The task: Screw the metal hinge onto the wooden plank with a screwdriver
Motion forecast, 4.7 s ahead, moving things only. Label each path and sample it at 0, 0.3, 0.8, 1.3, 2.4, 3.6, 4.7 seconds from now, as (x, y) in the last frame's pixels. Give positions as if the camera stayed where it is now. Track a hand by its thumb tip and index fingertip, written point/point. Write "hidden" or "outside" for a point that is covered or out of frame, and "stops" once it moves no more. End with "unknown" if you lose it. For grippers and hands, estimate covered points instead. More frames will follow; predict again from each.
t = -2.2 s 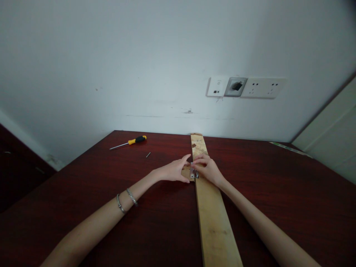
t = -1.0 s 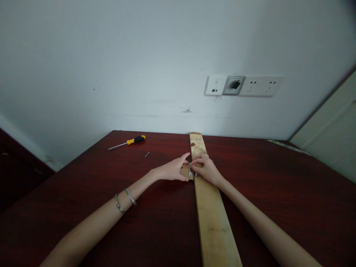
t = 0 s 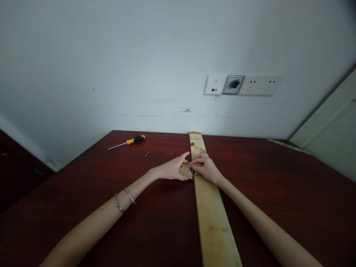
right hand: (191, 166)/(190, 166) (191, 166)/(190, 166) (191, 165)/(190, 166) (191, 165)/(190, 166) (191, 166)/(190, 165) (190, 166)/(190, 166) (191, 179)/(191, 164)

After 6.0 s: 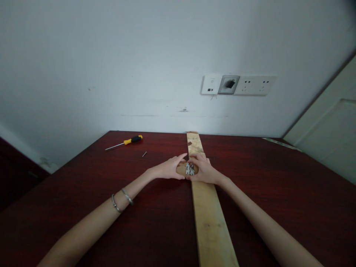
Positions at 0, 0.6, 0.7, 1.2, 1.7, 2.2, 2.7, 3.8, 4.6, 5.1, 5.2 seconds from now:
small metal screw: (144, 154) (144, 154) (144, 154) (144, 154) (144, 155) (144, 154) hidden (186, 165) (187, 169) stops
left hand: (184, 180)/(188, 154) (173, 155)/(175, 150) (161, 145)/(163, 143) (140, 148)/(140, 149) (146, 153)/(143, 155) (144, 154)/(143, 156) (148, 153)/(146, 154) (186, 169)/(186, 170) (187, 171)/(188, 173) stops

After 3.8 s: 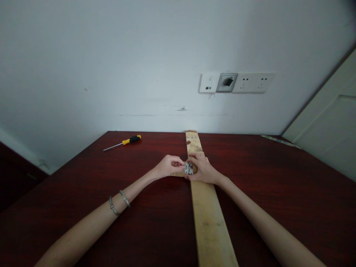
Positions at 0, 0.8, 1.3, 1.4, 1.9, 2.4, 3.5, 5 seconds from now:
left hand: (185, 169)/(185, 169) (186, 171)/(186, 172) (186, 171)/(186, 172) (186, 171)/(186, 173) (185, 173)/(185, 173) (179, 180)/(183, 158) (179, 182)/(180, 165) (177, 171)/(179, 167)
right hand: (187, 179)/(186, 164) (186, 179)/(186, 164) (186, 179)/(186, 164) (186, 179)/(186, 164) (186, 178)/(186, 164) (187, 178)/(186, 164) (190, 164)/(188, 155) (129, 143)/(130, 140)

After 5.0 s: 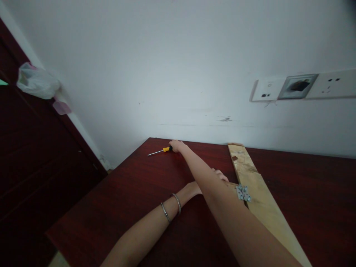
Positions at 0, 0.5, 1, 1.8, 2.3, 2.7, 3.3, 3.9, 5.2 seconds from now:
yellow and black screwdriver: (166, 149) (169, 142) (174, 132) outside (292, 153) (284, 157) (280, 158) (279, 158) (276, 157)
left hand: (224, 189)/(226, 185) (226, 190)/(226, 185) (231, 204)/(229, 183) stops

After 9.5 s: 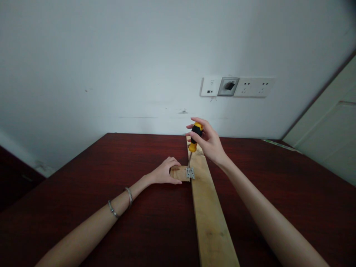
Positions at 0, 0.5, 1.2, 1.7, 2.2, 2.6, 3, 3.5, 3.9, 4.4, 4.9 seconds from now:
right hand: (190, 134)/(191, 119) (189, 137)/(190, 118) (194, 133)/(190, 118) (188, 137)/(191, 124) (187, 139)/(186, 128) (192, 139)/(186, 123) (186, 143)/(188, 126) (192, 140)/(185, 127) (186, 144)/(186, 128) (187, 145)/(185, 128) (187, 141)/(186, 124)

